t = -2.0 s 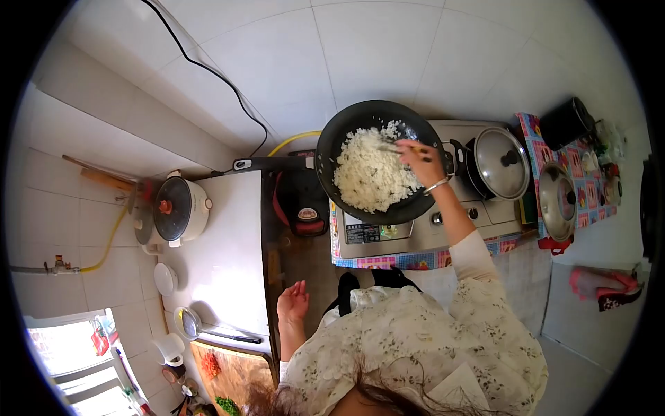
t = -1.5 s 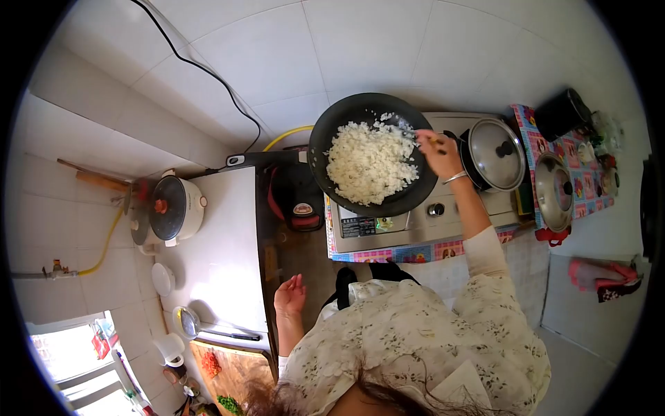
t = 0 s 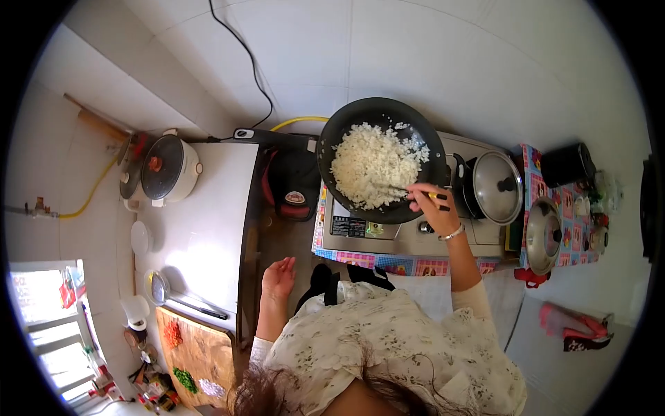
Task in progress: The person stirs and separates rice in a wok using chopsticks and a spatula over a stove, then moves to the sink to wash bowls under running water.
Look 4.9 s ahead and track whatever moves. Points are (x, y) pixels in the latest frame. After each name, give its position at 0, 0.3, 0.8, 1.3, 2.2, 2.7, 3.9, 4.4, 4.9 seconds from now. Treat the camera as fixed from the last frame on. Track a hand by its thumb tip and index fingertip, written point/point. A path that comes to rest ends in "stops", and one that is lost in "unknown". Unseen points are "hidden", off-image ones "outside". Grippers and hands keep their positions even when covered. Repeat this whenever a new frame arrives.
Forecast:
dark chopsticks with gold bands: (412, 193) (440, 167) (410, 224) (325, 254) (150, 282) stops
metal spatula: (182, 298) (182, 298) (182, 298) (182, 298) (168, 311) (130, 299) (445, 182) (421, 167) (426, 153)
left hand: (281, 262)/(287, 259) (285, 263)/(290, 260) (292, 284)/(294, 282) (231, 317)/(227, 323) (198, 325)/(195, 326) (162, 318)/(157, 314) (256, 151)/(248, 124) (260, 137)/(264, 134) (261, 136)/(267, 132)
right hand: (418, 191)/(411, 187) (446, 173)/(442, 168) (417, 246)/(412, 235) (329, 263)/(318, 253) (159, 286)/(149, 288) (157, 301)/(146, 290) (501, 177)/(500, 165) (459, 191)/(458, 179) (489, 183)/(479, 167)

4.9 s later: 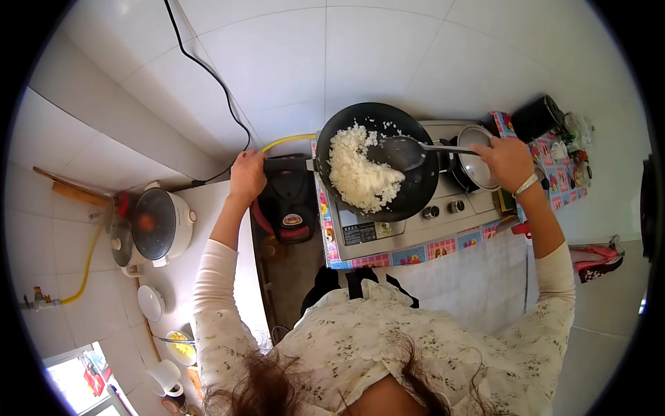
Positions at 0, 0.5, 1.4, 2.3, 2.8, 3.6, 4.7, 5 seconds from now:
metal spatula: (434, 149) (402, 176) (397, 167) (415, 181) (422, 148) (421, 186) (455, 173) (410, 154)
cooked white rice: (361, 172) (353, 163) (375, 184) (377, 163) (366, 162) (368, 154) (370, 151) (363, 149)
right hand: (488, 160)/(476, 148) (438, 191)/(434, 182) (456, 171)/(438, 162) (469, 194)/(466, 180) (460, 183)/(459, 166) (469, 186)/(461, 178) (504, 166)/(495, 162) (466, 166)/(457, 161)

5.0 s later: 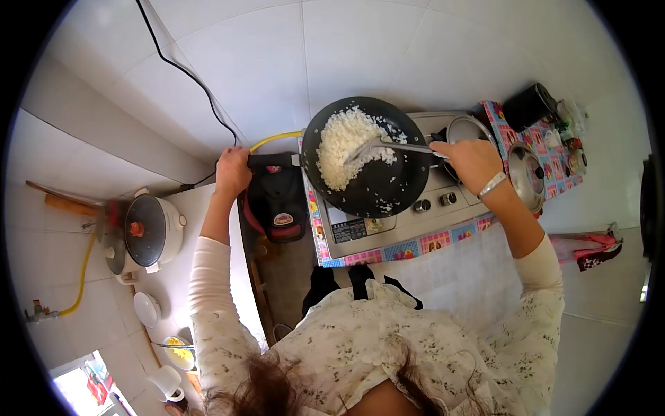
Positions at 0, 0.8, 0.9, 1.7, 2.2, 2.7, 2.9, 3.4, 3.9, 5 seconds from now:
cooked white rice: (347, 145) (358, 155) (358, 157) (356, 161) (356, 161) (356, 161) (356, 161) hidden hidden hidden
round stove knob: (421, 205) (421, 205) (421, 205) (427, 207) (423, 209) (413, 232) hidden hidden hidden hidden
empty white bowl: (146, 309) (146, 309) (146, 309) (146, 309) (146, 309) (146, 309) (146, 309) (146, 310) (201, 388) outside
left hand: (249, 167)/(247, 159) (249, 166)/(247, 158) (246, 164)/(246, 157) (272, 243)/(246, 232) (274, 322)/(249, 327) (260, 360)/(240, 365) (251, 370)/(234, 373) (278, 410)/outside outside/(264, 405) outside
right hand: (454, 157)/(444, 152) (463, 178)/(450, 164) (455, 177)/(445, 161) (424, 215)/(426, 195) (419, 211)/(424, 196) (377, 260)/(376, 250) (248, 301)/(246, 296) (152, 308)/(149, 300) (203, 382)/(197, 379) outside

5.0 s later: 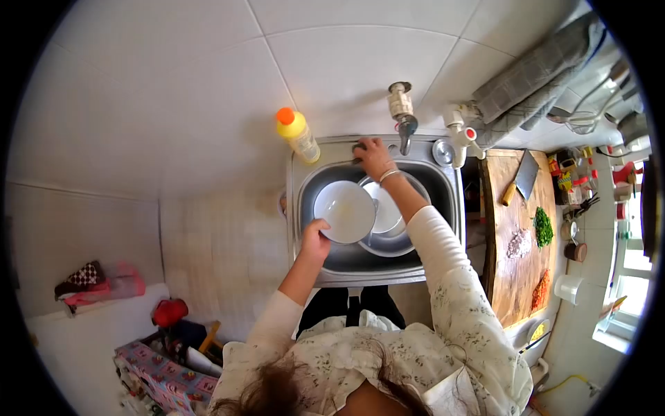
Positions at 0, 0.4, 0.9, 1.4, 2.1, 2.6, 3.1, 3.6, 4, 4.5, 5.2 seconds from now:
empty white bowl: (344, 212) (371, 199) (385, 193) (385, 199) (383, 193) (374, 197) (377, 196) (373, 200) (380, 208) (387, 211) (383, 192)
steel wool scrubber: (359, 151) (433, 161) (435, 145) (377, 203) (371, 215) (362, 221) (363, 221) (366, 219) (392, 221) (391, 182) hidden
left hand: (326, 224)/(329, 214) (351, 203)/(355, 194) (362, 180)/(371, 179) (369, 195)/(370, 195) (366, 199)/(369, 197) (357, 203)/(358, 201) (358, 204)/(359, 203) (359, 205)/(362, 199) (360, 207)/(363, 202) (369, 197)/(374, 193) (373, 211)/(370, 212)
right hand: (363, 159)/(358, 149) (408, 165)/(431, 136) (424, 142)/(420, 124) (372, 204)/(376, 192) (374, 224)/(372, 213) (369, 227)/(365, 215) (373, 229)/(366, 217) (372, 219)/(365, 211) (393, 223)/(389, 214) (391, 192)/(382, 184) (395, 210)/(399, 200)

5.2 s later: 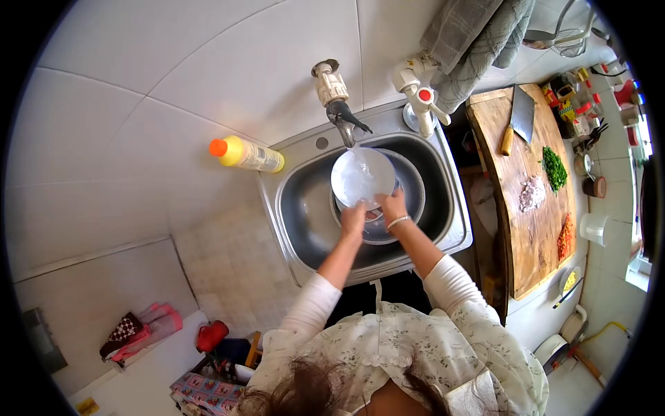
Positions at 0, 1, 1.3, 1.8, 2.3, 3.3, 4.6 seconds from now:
empty white bowl: (363, 178) (371, 184) (380, 185) (371, 186) (367, 179) (373, 177) (360, 187)
left hand: (358, 200)/(357, 201) (322, 199)/(324, 200) (356, 190)/(361, 187) (365, 190)/(367, 182) (351, 197)/(356, 185) (375, 212)/(369, 197) (344, 200)/(346, 195)
right hand: (379, 195)/(381, 182) (389, 196)/(391, 184) (407, 193)/(407, 170) (364, 205)/(355, 189) (395, 170)/(381, 165) (388, 192)/(395, 169) (361, 225)/(353, 214)

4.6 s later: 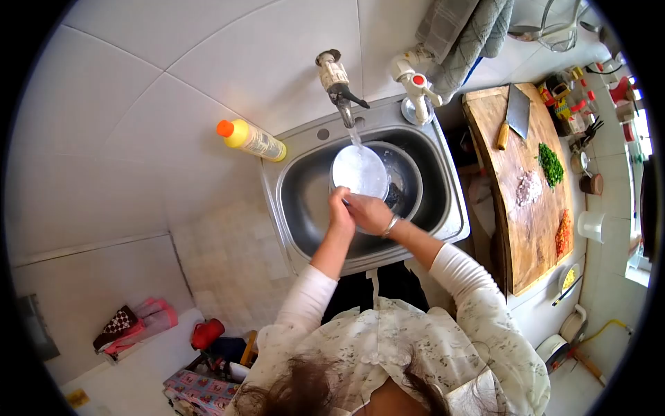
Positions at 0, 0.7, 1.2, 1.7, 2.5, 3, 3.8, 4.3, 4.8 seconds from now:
empty white bowl: (359, 175) (358, 180) (367, 179) (363, 181) (366, 171) (375, 165) (364, 172) (353, 169) (364, 189)
left hand: (344, 187)/(346, 183) (339, 184)/(344, 174) (347, 191)/(351, 181) (342, 190)/(348, 181) (345, 179)/(351, 165) (367, 184)/(365, 186) (345, 178)/(349, 168) (356, 195)/(357, 184) (344, 191)/(351, 183)
right hand: (360, 211)/(352, 201) (366, 207)/(358, 200) (354, 195)/(349, 191) (357, 200)/(353, 196) (380, 178)/(382, 172) (385, 184)/(387, 168) (374, 189)/(375, 177) (368, 187)/(368, 185) (380, 180)/(381, 167)

